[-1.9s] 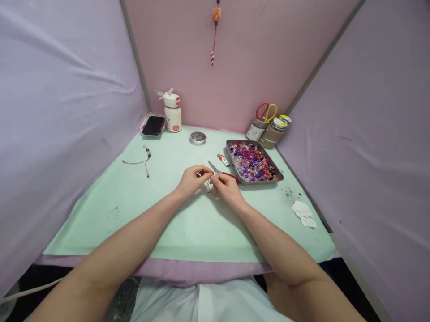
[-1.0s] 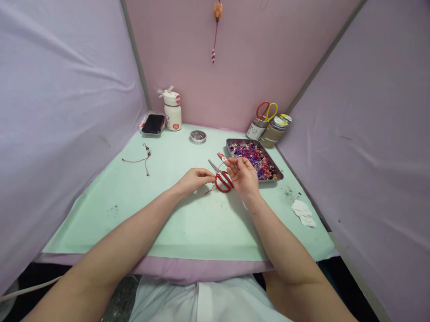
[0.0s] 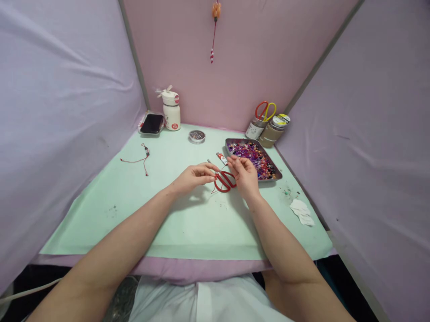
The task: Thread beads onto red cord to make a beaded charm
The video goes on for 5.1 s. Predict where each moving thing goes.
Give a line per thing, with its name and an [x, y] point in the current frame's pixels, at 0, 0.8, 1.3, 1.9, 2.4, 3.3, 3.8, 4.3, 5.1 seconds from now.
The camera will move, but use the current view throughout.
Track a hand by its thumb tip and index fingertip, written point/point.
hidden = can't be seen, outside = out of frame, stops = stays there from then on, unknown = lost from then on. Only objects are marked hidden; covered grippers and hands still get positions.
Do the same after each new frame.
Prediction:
left hand: [216, 179]/[216, 179] [215, 174]/[214, 174] [215, 178]/[216, 175] [213, 173]/[215, 171] [215, 172]/[214, 170] [213, 175]/[213, 174] [213, 173]/[213, 174] [212, 173]/[211, 175] [211, 169]/[210, 171]
right hand: [237, 159]/[239, 163] [224, 167]/[223, 166] [216, 173]/[219, 171] [215, 173]/[217, 174] [214, 176]/[215, 179] [216, 173]/[214, 172] [219, 172]/[219, 175] [222, 170]/[224, 174] [216, 173]/[214, 179]

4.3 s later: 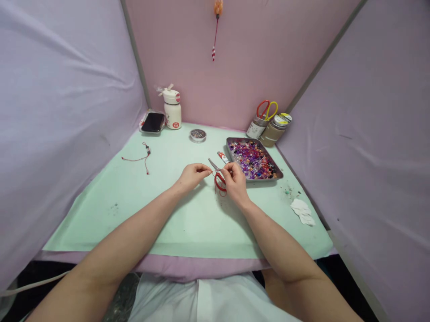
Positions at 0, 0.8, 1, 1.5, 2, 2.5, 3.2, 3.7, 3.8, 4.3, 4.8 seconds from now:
red cord with purple beads: [214, 172] [213, 171] [213, 169] [207, 164] [199, 152] [199, 155] [199, 185] [183, 174] [183, 174] [213, 172] [206, 164]
left hand: [213, 172]/[212, 174] [212, 167]/[211, 170] [211, 167]/[210, 167] [198, 155]/[197, 157] [177, 147]/[175, 148] [178, 147]/[178, 148] [196, 163]/[197, 155] [215, 171]/[214, 173] [215, 172]/[214, 174] [213, 171]/[212, 173] [205, 163]/[204, 164]
right hand: [224, 169]/[225, 173] [217, 172]/[215, 177] [218, 171]/[217, 177] [218, 171]/[217, 177] [245, 158]/[243, 163] [243, 157]/[240, 163] [219, 173]/[218, 178] [218, 174]/[217, 179] [218, 173]/[217, 178] [218, 172]/[217, 177] [207, 177]/[204, 169]

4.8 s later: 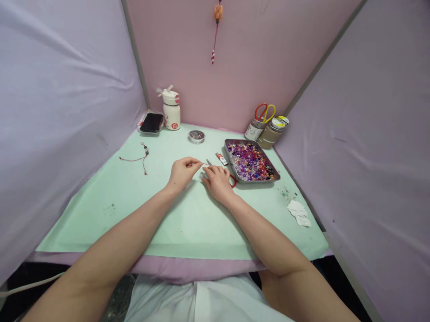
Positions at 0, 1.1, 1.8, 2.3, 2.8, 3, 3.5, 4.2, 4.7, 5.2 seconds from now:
red cord with purple beads: [204, 165] [207, 168] stops
small clear bead: [202, 177] [212, 171] [212, 172] [212, 172] [213, 173] [213, 173] [213, 174] [209, 180] [206, 184] [206, 184]
left hand: [203, 164]/[202, 165] [204, 169]/[206, 170] [205, 171]/[207, 173] [206, 172]/[207, 174] [206, 173]/[207, 174] [206, 173]/[207, 175] [207, 173]/[208, 175] stops
right hand: [205, 178]/[202, 169] [214, 173]/[213, 172] [213, 173]/[213, 172] [215, 173]/[214, 172] [215, 173]/[214, 172] [215, 172]/[214, 172] [215, 172]/[214, 172] [206, 185]/[207, 183] [214, 172]/[212, 169] [215, 170]/[215, 175]

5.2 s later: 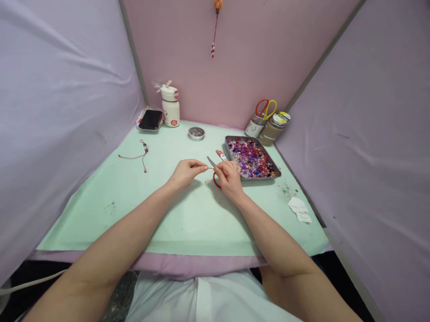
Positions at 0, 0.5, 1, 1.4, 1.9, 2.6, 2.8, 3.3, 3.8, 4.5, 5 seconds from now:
small clear bead: [207, 182] [207, 182] [207, 182] [207, 182] [207, 182] [207, 182] [207, 182] [207, 182] [213, 172] stops
right hand: [216, 168]/[215, 173] [214, 171]/[213, 173] [212, 172]/[213, 167] [215, 169]/[214, 170] [215, 169]/[213, 171] [213, 171]/[212, 171] [210, 178]/[209, 171] [209, 182]/[208, 182] [215, 175]/[213, 172] stops

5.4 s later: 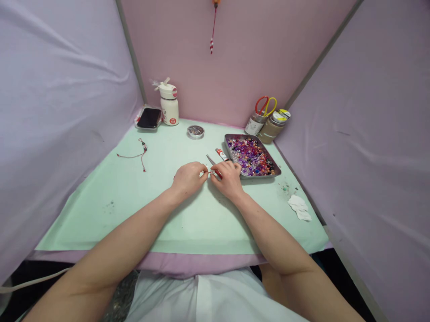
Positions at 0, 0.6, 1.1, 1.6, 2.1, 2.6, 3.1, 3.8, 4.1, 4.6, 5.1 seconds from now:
red cord with purple beads: [208, 172] [208, 172] [207, 173] [207, 173] [177, 176] [177, 175] [177, 175] [209, 168] [209, 166] [204, 159] [200, 165]
small clear bead: [210, 172] [210, 172] [210, 173] [210, 173] [210, 173] hidden hidden hidden [205, 167] [195, 161] [198, 164]
left hand: [205, 172]/[207, 174] [205, 173]/[207, 175] [206, 173]/[207, 175] [206, 173]/[207, 175] [209, 175]/[207, 172] [207, 172]/[207, 176] [213, 174]/[210, 174] [211, 169]/[209, 171] [208, 165]/[205, 169] [196, 161]/[195, 163] [199, 164]/[199, 166]
right hand: [213, 173]/[212, 171] [214, 173]/[211, 171] [215, 173]/[211, 172] [213, 173]/[210, 172] [213, 173]/[211, 171] [213, 173]/[211, 171] [212, 174]/[211, 172] [213, 170]/[211, 167] [221, 165]/[218, 166] [249, 155]/[245, 155] [256, 158]/[251, 153]

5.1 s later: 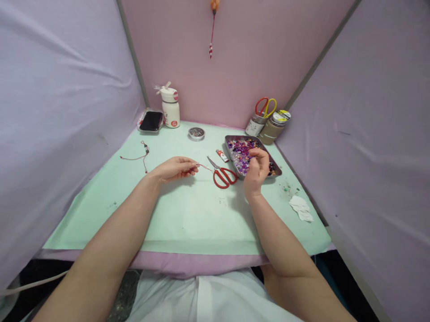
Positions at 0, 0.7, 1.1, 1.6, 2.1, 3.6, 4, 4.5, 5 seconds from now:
red cord with purple beads: [201, 166] [207, 174] [208, 173] [210, 173] [209, 173] [202, 176] [199, 174] [192, 169] [194, 171]
small clear bead: [198, 165] [205, 174] hidden hidden hidden hidden hidden hidden hidden
left hand: [199, 165]/[199, 168] [206, 177]/[206, 173] [208, 173]/[210, 174] [208, 175]/[211, 175] [208, 175]/[208, 176] [191, 174]/[194, 174] [187, 175]/[191, 169] [230, 162]/[230, 159] [225, 169]/[225, 170]
right hand: [255, 159]/[251, 154] [210, 174]/[212, 176] [210, 174]/[211, 177] [213, 170]/[214, 174] unknown

